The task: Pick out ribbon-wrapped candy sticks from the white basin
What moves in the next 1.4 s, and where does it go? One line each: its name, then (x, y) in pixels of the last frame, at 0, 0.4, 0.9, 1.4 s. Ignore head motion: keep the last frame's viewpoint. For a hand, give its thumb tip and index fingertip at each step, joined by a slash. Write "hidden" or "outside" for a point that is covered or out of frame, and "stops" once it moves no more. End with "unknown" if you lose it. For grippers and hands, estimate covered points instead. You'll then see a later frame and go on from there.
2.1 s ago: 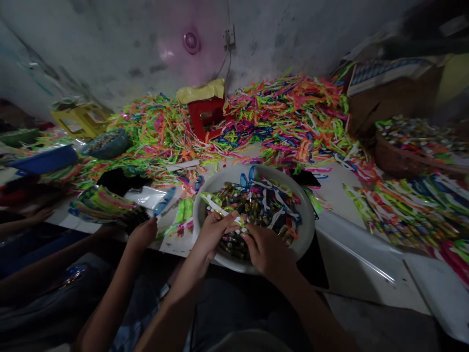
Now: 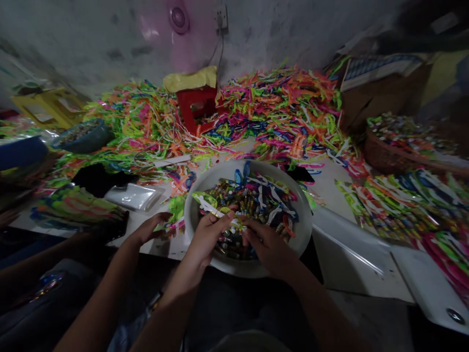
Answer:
right hand: (245, 230)/(243, 242) (244, 234)/(242, 242) (245, 233)/(244, 244) (244, 232)/(238, 233)

